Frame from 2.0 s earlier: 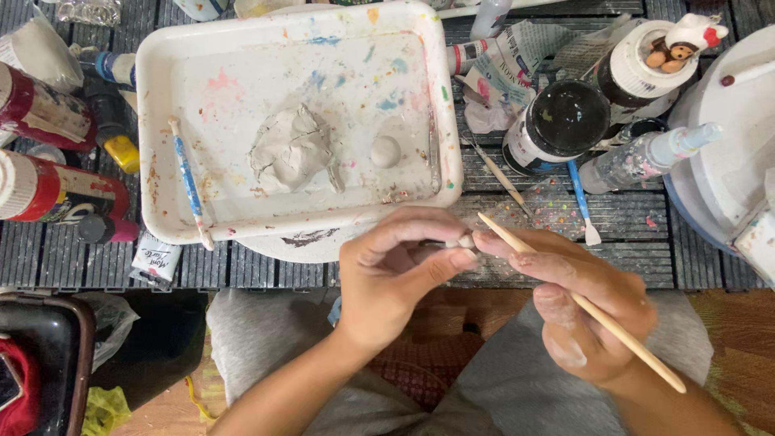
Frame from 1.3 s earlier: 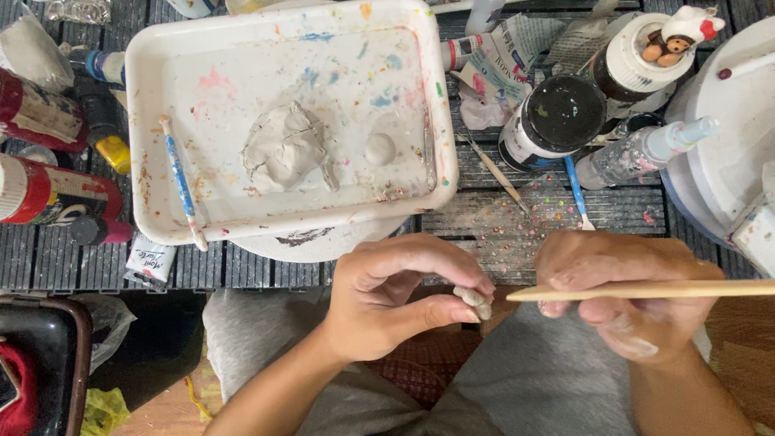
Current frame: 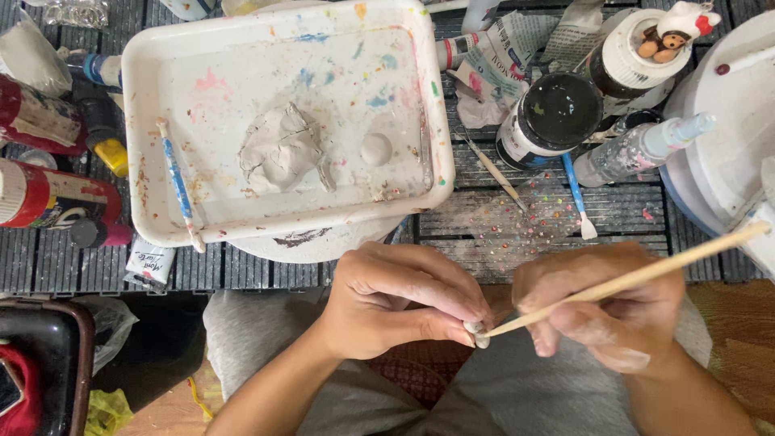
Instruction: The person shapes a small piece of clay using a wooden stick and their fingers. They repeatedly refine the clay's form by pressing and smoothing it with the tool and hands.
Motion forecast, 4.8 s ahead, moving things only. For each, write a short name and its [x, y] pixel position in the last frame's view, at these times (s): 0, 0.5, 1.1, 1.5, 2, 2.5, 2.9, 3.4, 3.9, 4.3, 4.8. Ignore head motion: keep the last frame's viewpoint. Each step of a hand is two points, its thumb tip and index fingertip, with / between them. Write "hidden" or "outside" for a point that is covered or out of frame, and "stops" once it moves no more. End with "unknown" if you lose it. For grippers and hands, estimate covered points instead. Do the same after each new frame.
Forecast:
wooden sculpting stick: [625, 281] [596, 258] [633, 256] [618, 260] [605, 257] [615, 277] [581, 254] [635, 319] [655, 306] [642, 309] [646, 295]
small clay piece: [477, 333] [484, 334] [488, 320] [489, 324] [485, 321] [482, 325] [487, 331] [475, 343] [489, 334] [489, 343] [470, 284]
left hand: [462, 336]/[470, 314] [470, 338]/[476, 314] [472, 328]/[481, 299] [474, 335]/[482, 305] [469, 331]/[477, 304] [469, 334]/[478, 303] [471, 336]/[479, 310] [462, 348]/[464, 325] [467, 356]/[471, 346] [463, 367]/[469, 361] [458, 307]/[449, 287]
right hand: [568, 315]/[542, 303] [543, 294]/[527, 290] [567, 282]/[549, 282] [549, 288]/[536, 284] [536, 285]/[523, 280] [541, 314]/[525, 295] [546, 288]/[524, 286] [564, 351]/[547, 312] [604, 338]/[576, 306] [591, 338]/[563, 311] [580, 298]/[556, 267]

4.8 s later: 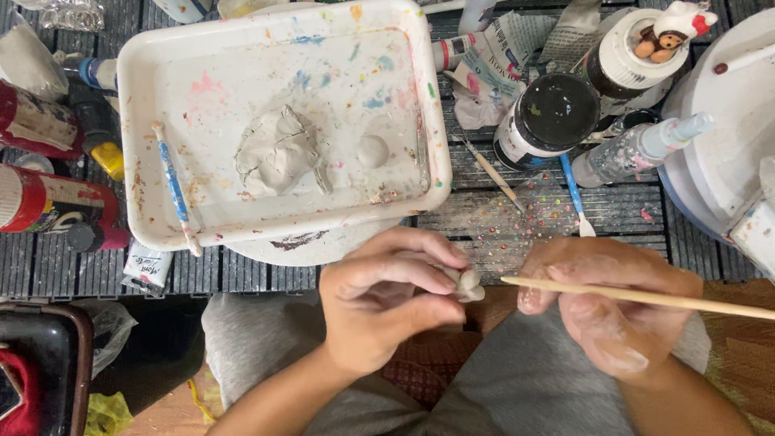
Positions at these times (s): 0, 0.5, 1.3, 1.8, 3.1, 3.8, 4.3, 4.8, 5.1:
wooden sculpting stick: [644, 297] [614, 269] [619, 304] [612, 310] [616, 286] [620, 274] [622, 288] [625, 274] [628, 273]
small clay piece: [467, 286] [481, 295] [472, 266] [461, 257] [470, 270] [470, 273] [471, 270] [468, 266] [461, 257]
left hand: [456, 309]/[447, 289] [464, 330]/[471, 287] [446, 287]/[455, 268] [436, 265]/[440, 248] [447, 273]/[457, 234] [447, 273]/[460, 233] [446, 275]/[457, 248] [446, 271]/[455, 245] [445, 260]/[445, 240]
right hand: [578, 300]/[554, 268] [569, 286]/[543, 265] [549, 307]/[532, 280] [520, 309]/[516, 280] [530, 290]/[533, 272] [538, 279]/[535, 264] [538, 296]/[535, 272] [539, 274]/[540, 262] [554, 274]/[551, 255]

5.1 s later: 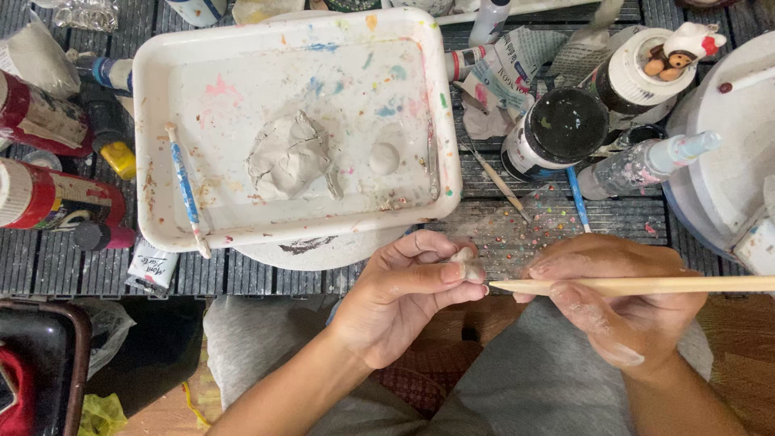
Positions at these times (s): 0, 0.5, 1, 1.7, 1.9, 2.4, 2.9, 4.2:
wooden sculpting stick: [634, 286] [626, 313] [629, 297] [592, 269] [595, 277] [597, 281] [603, 266] [631, 292]
small clay piece: [467, 265] [467, 273] [468, 278] [474, 294] [478, 298] [480, 302] [480, 302] [477, 288]
left hand: [451, 268]/[452, 248] [450, 277]/[464, 249] [449, 285]/[463, 255] [455, 304]/[469, 271] [462, 309]/[478, 274] [463, 311]/[476, 279] [465, 311]/[479, 278] [451, 284]/[473, 255]
right hand: [561, 285]/[558, 266] [532, 305]/[543, 278] [547, 298]/[548, 273] [556, 291]/[537, 273] [542, 304]/[534, 287] [543, 303]/[536, 284] [558, 287]/[544, 277] [542, 308]/[552, 280]

